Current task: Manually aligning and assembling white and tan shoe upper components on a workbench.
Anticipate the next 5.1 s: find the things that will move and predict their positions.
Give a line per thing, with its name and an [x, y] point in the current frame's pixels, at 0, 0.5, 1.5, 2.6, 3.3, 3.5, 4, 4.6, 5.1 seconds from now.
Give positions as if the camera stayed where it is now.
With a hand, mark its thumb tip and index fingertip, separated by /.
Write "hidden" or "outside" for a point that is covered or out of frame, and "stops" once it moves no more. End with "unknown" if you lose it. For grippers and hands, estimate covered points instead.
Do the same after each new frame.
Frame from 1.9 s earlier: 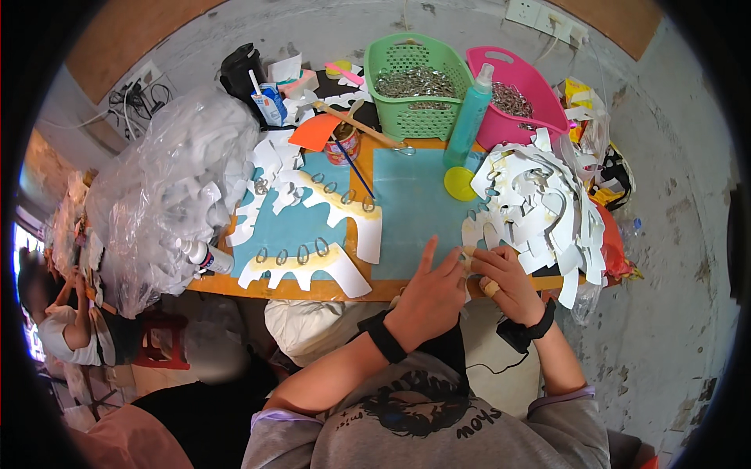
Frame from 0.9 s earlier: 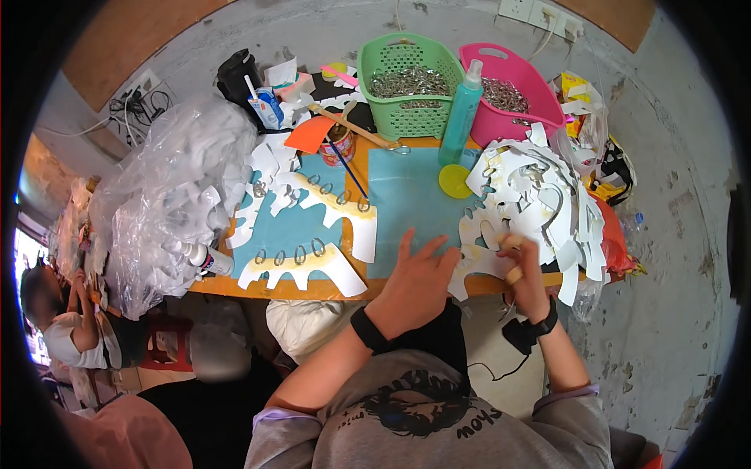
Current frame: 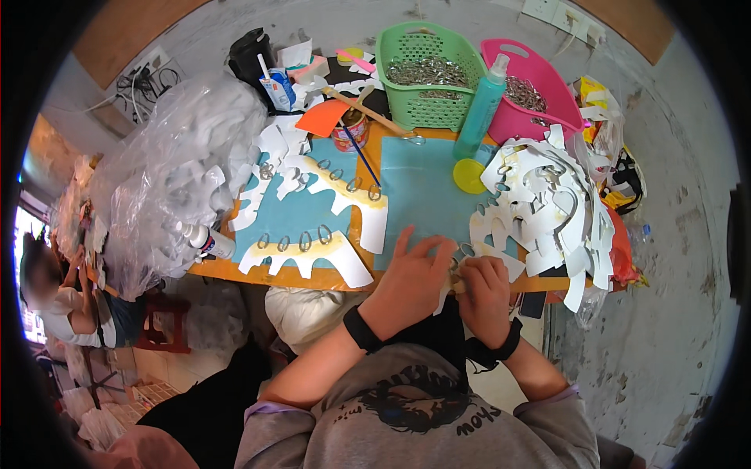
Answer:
left hand: [429, 274]/[450, 248] [430, 278]/[446, 250] [424, 285]/[443, 260] [451, 312]/[458, 292] [460, 322]/[465, 301] [460, 324]/[464, 303] [458, 323]/[461, 299] stops
right hand: [462, 288]/[462, 272] [467, 295]/[464, 276] [469, 294]/[461, 279] [484, 297]/[476, 270] [471, 296]/[482, 268] [475, 293]/[484, 266] [487, 289]/[486, 263] [478, 291]/[473, 265] [483, 287]/[479, 265]

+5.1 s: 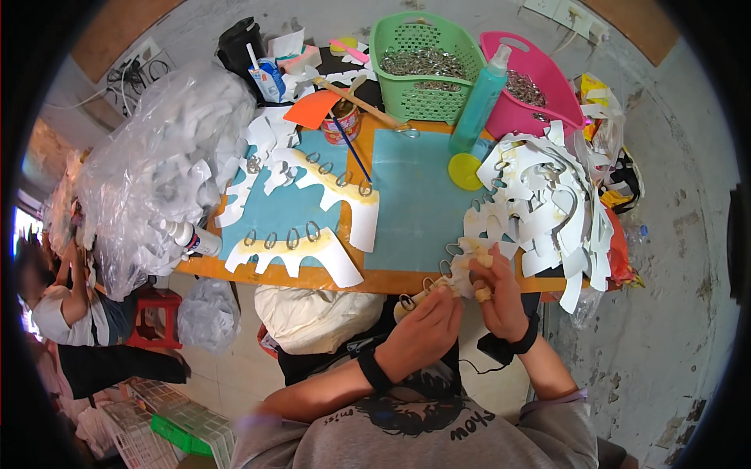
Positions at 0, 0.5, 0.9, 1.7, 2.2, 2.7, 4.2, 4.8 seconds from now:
left hand: [448, 321]/[450, 298] [445, 293]/[446, 272] [447, 287]/[448, 271] [439, 302]/[443, 288] [437, 311]/[438, 298] [441, 322]/[448, 306] [447, 326]/[450, 307] [444, 362]/[440, 343]
right hand: [478, 286]/[474, 264] [472, 282]/[466, 259] [467, 277]/[459, 265] [483, 285]/[468, 273] [483, 288]/[467, 282] [482, 291]/[466, 283] [486, 284]/[486, 251] [468, 294]/[452, 268]

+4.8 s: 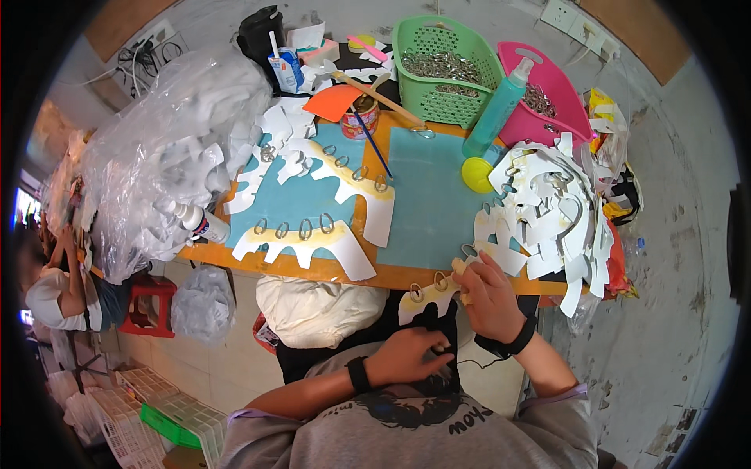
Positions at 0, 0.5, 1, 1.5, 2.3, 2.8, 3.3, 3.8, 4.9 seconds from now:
white shoe upper strip with metal loops: [462, 277] [459, 277] [456, 276] [455, 278] [453, 280] [452, 280] [451, 277] [451, 275] [438, 263]
left hand: [446, 361]/[442, 342] [435, 301]/[432, 295] [428, 292]/[422, 287] [423, 293]/[413, 280] [424, 294]/[411, 279] [424, 295]/[408, 282] [430, 296]/[409, 282] [426, 300]/[410, 280] [430, 269]/[433, 228]
right hand: [473, 294]/[460, 268] [475, 292]/[467, 269] [498, 284]/[502, 260] [492, 289]/[489, 267] [496, 287]/[499, 258] [460, 287]/[461, 268] [453, 283]/[456, 266] [446, 286]/[447, 271] [448, 273]/[441, 257]

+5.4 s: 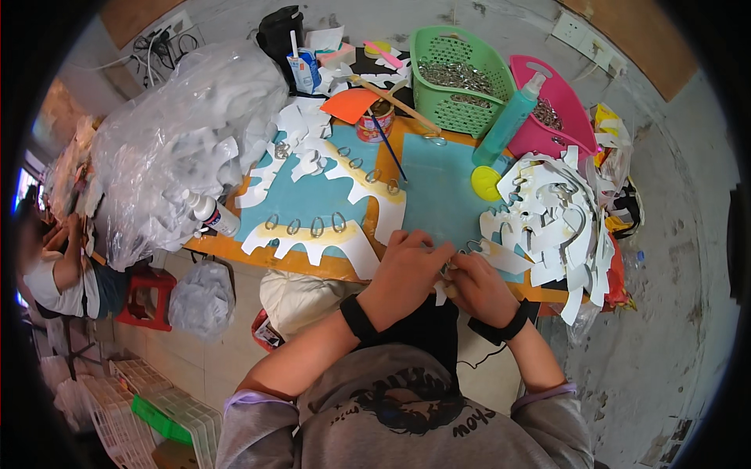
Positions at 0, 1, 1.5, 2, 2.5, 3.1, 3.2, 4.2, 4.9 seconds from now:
white shoe upper strip with metal loops: [445, 270] [450, 271] [448, 273] [452, 272] [457, 272] [452, 276] [451, 277] [455, 280] [459, 278]
left hand: [437, 277]/[448, 253] [440, 275]/[449, 258] [436, 277]/[443, 265] [437, 301]/[447, 290] [426, 308]/[444, 285] [429, 317]/[441, 305] [430, 320]/[443, 308] [434, 323]/[447, 316] [441, 323]/[456, 316]
right hand: [452, 288]/[449, 274] [461, 284]/[454, 268] [462, 285]/[453, 270] [464, 292]/[451, 279] [469, 305]/[457, 288] [456, 281]/[462, 269] [456, 281]/[462, 270] [456, 281]/[467, 272] [469, 282]/[479, 258]

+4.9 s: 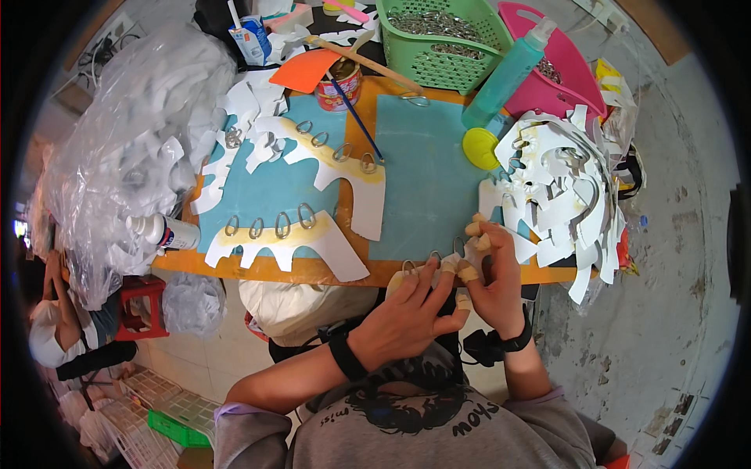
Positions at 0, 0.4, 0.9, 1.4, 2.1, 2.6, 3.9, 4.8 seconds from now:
left hand: [439, 315]/[456, 308] [440, 315]/[458, 304] [421, 300]/[437, 276] [433, 278]/[449, 263] [425, 311]/[428, 306] [407, 315]/[416, 293] [408, 316]/[418, 292] [406, 311]/[420, 284]
right hand: [469, 265]/[479, 239] [475, 280]/[472, 258] [461, 284]/[468, 259] [459, 289]/[469, 257] [448, 299]/[437, 277] [451, 297]/[437, 279] [466, 289]/[468, 263] [458, 295]/[464, 273]

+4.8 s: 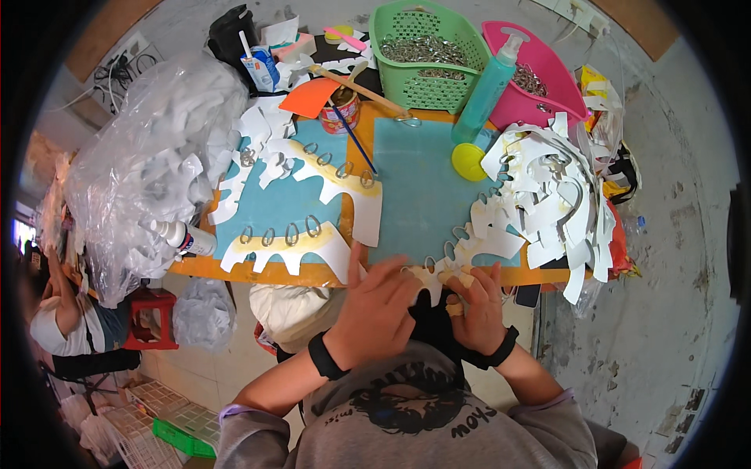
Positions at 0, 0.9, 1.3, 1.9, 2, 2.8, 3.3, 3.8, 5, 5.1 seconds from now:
left hand: [404, 313]/[416, 286] [435, 307]/[444, 282] [447, 311]/[458, 285] [432, 293]/[438, 255] [428, 289]/[437, 247] [424, 282]/[438, 242] [427, 280]/[443, 240] [418, 286]/[438, 263] [428, 312]/[433, 288] [428, 313]/[433, 286]
right hand: [455, 299]/[459, 277] [454, 311]/[461, 288] [479, 295]/[482, 271] [448, 308]/[442, 282] [449, 309]/[442, 283] [453, 302]/[452, 276] [449, 309]/[445, 277] [492, 278]/[497, 257] [453, 286]/[454, 257] [450, 286]/[453, 259]

